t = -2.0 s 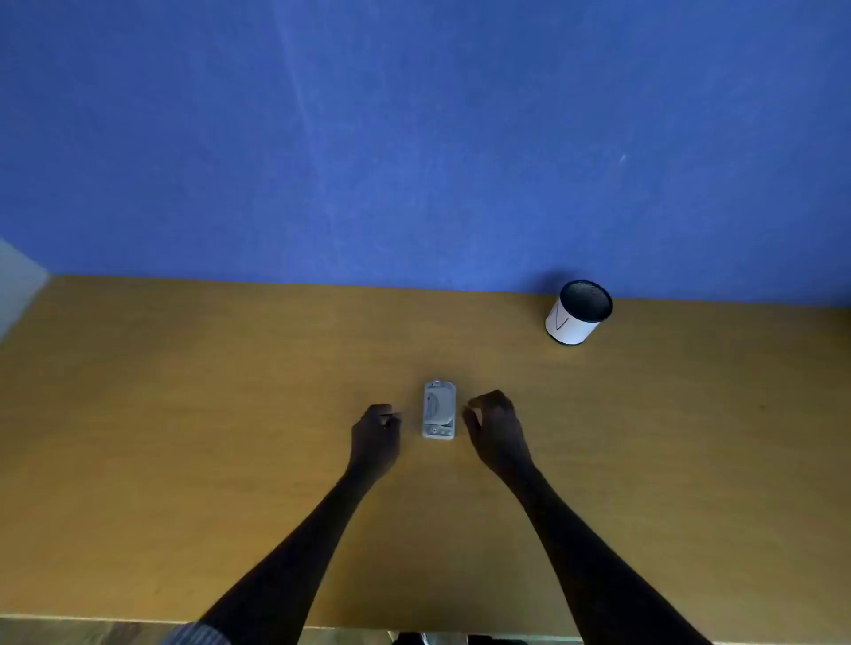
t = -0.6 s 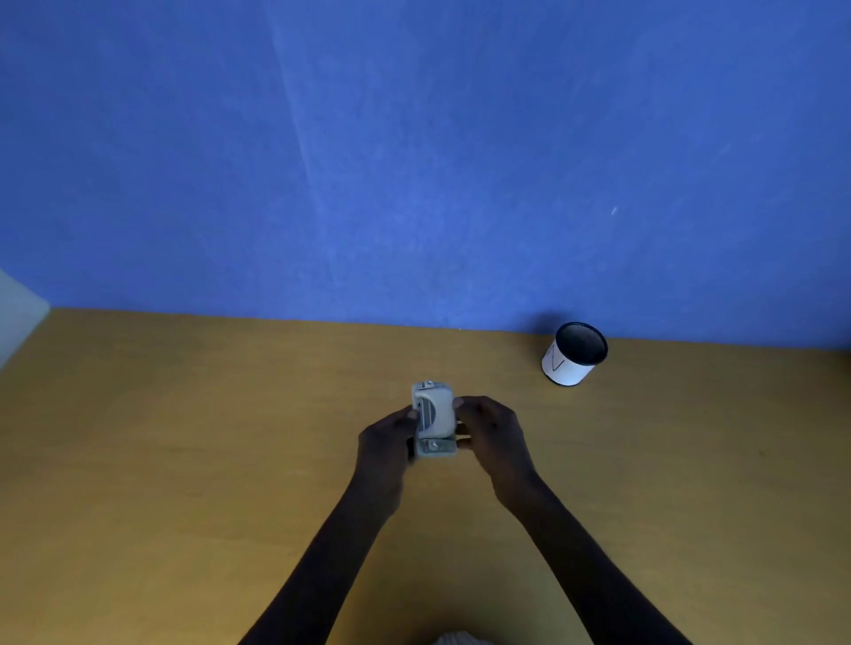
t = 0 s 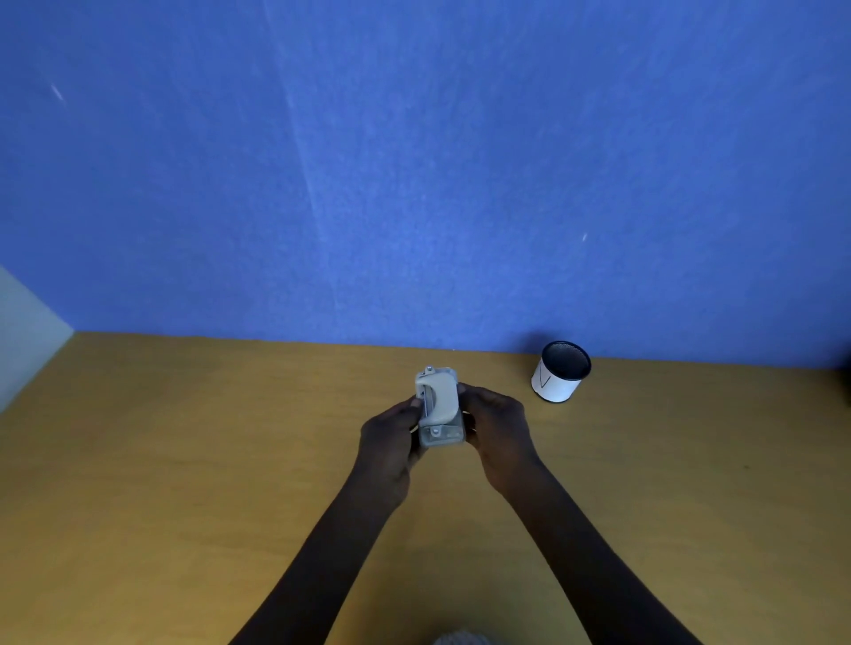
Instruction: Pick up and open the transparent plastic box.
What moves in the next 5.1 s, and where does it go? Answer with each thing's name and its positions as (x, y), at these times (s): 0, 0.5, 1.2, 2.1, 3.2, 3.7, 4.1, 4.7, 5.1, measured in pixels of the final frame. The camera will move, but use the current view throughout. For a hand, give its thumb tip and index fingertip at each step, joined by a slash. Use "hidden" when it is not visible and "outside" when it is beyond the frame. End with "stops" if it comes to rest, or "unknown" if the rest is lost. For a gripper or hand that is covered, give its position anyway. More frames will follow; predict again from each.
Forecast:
grey hole punch (box lid): (439, 406) (452, 412) (463, 408) (455, 413) (466, 385) (463, 385) (465, 384) (455, 387) (452, 385)
left hand: (419, 403)/(431, 398) (435, 411)/(446, 407) (453, 415)/(467, 407) (433, 400)/(448, 399) (457, 403)/(470, 383) (452, 398)/(463, 378) (456, 408)/(464, 380) (437, 377)/(463, 372) (432, 380)/(462, 369)
right hand: (458, 395)/(445, 390) (473, 391)/(456, 384) (454, 394)/(465, 364) (444, 398)/(449, 371) (464, 369)/(471, 351) (460, 364)/(469, 349) (461, 361)/(468, 351) (444, 370)/(453, 356) (444, 369)/(448, 352)

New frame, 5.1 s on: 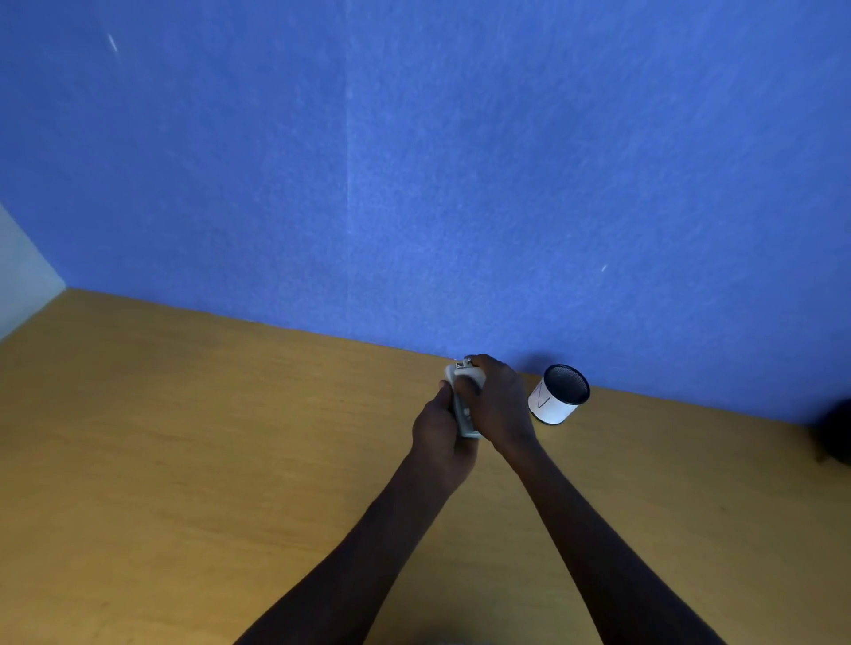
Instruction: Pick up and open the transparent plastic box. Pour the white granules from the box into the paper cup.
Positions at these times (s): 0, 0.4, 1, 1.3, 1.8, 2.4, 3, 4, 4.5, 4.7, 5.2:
grey hole punch (box lid): (465, 392) (464, 390) (475, 382) (480, 381) (487, 382) (486, 377) (506, 374) (483, 478) (472, 473) stops
transparent plastic box: hidden (447, 383) (459, 399) (461, 397) (463, 398) (463, 398) (446, 400) (441, 432) (444, 432) (440, 432) (435, 429)
left hand: (448, 384)/(477, 378) (447, 380)/(473, 377) (445, 381)/(469, 378) (444, 381)/(470, 377) (442, 382)/(465, 377) (444, 382)/(466, 377) (426, 390)/(445, 383) (422, 420)/(435, 418) (427, 419)/(440, 416) (423, 419)/(436, 416) (419, 416)/(434, 414)
right hand: (462, 376)/(466, 360) (462, 372)/(461, 362) (470, 367)/(466, 356) (480, 364)/(472, 357) (487, 364)/(473, 364) (488, 356)/(477, 354) (519, 369)/(519, 375) (492, 475)/(480, 482) (481, 461)/(474, 470) (476, 456)/(475, 467) (468, 453)/(472, 467)

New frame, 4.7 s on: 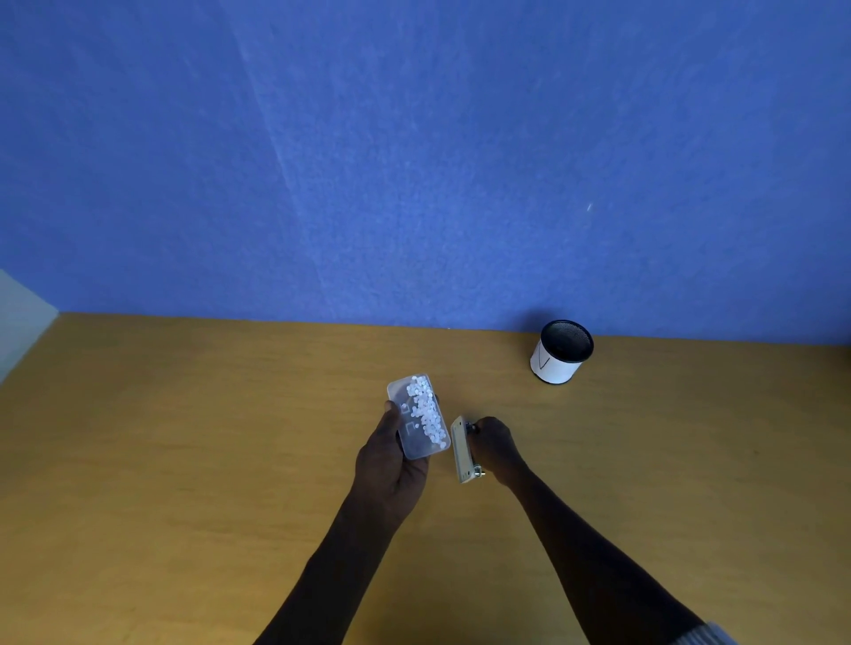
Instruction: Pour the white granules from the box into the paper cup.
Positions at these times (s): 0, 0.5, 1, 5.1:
transparent plastic box: (419, 416) (414, 414) (430, 409) (553, 333)
left hand: (396, 406)/(415, 399) (392, 403)/(413, 397) (411, 398)/(432, 389) (516, 377)/(521, 368)
right hand: (474, 429)/(476, 439) (463, 428)/(470, 441) (493, 397)/(487, 417) (564, 325)/(573, 343)

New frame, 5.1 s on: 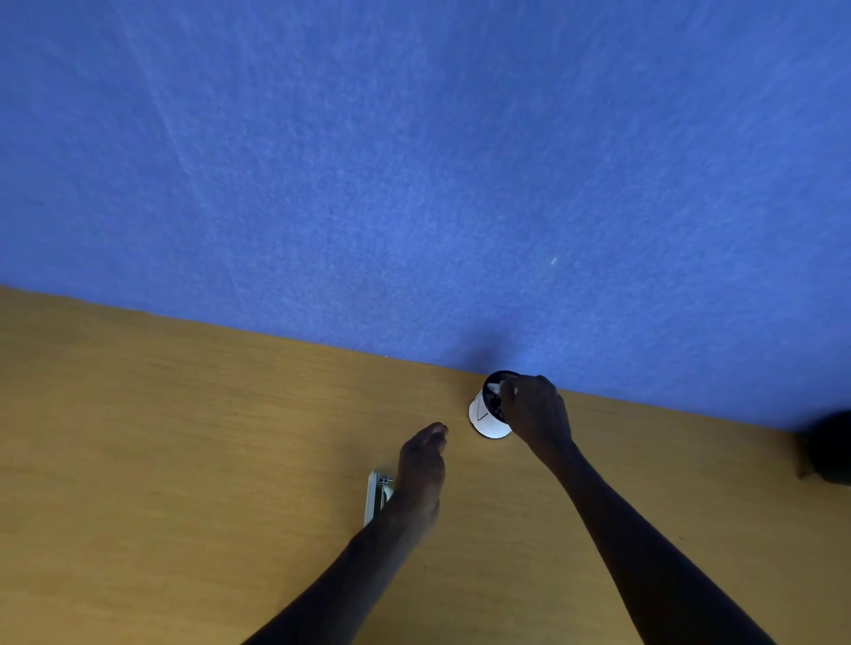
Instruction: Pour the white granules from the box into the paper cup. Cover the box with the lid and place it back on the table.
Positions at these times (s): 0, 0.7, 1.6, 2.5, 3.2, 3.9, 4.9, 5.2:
grey hole punch (box lid): (378, 497) (378, 497) (378, 497) (386, 502) (371, 496) (302, 469) (292, 473) (299, 487)
transparent plastic box: (496, 390) (527, 402) (410, 442) (279, 493) (252, 519) (254, 515) hidden hidden
left hand: (446, 436)/(453, 426) (451, 440)/(461, 430) (393, 424)/(416, 427) (250, 470)/(289, 461) (227, 493)/(267, 488) (234, 484)/(276, 473) (244, 476)/(284, 472) (245, 480)/(286, 469)
right hand: (509, 383)/(516, 404) (543, 388)/(532, 395) (427, 434)/(405, 437) (373, 512)/(406, 503) (338, 510)/(376, 489) (240, 503)/(273, 467) (230, 510)/(279, 464) (286, 463)/(287, 483)

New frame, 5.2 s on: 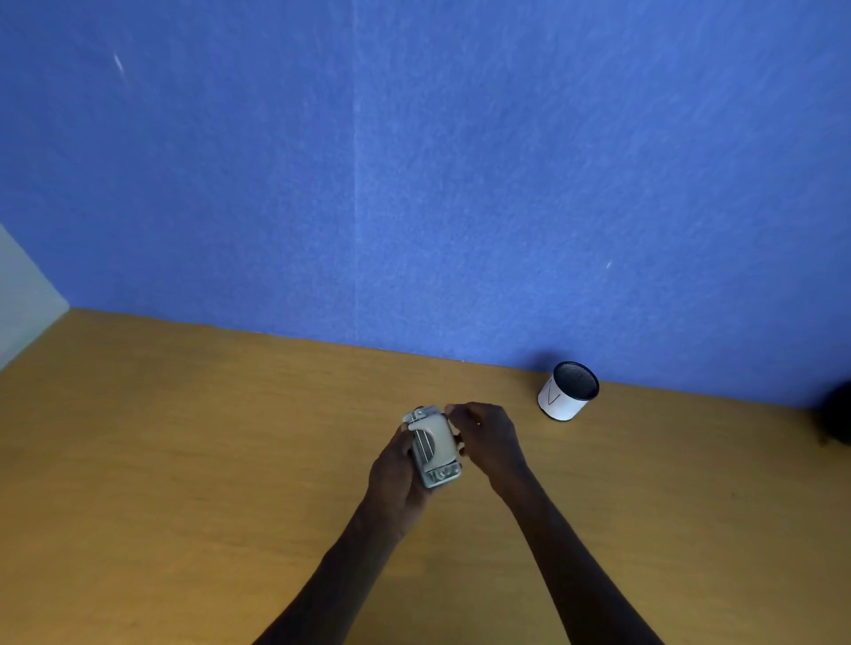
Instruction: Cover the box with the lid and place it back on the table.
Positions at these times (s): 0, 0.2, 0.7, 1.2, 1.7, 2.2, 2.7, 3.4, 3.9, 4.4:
grey hole punch (box lid): (433, 447) (438, 450) (436, 448) (432, 433) (423, 406) (431, 402) (438, 399) (436, 401) (451, 429) (447, 445)
left hand: (419, 423)/(442, 418) (426, 426)/(447, 422) (427, 428)/(443, 425) (424, 423)/(439, 416) (419, 397)/(429, 384) (437, 426)/(439, 405) (433, 418)/(444, 405) (426, 427)/(440, 412) (429, 446)/(452, 427) (432, 462)/(451, 443)
right hand: (449, 407)/(446, 425) (448, 414)/(441, 424) (439, 410)/(439, 410) (446, 442)/(437, 424) (449, 424)/(435, 425) (455, 423)/(449, 422) (456, 418)/(452, 415) (452, 425)/(449, 417) (465, 424)/(452, 413) (453, 441)/(457, 447)

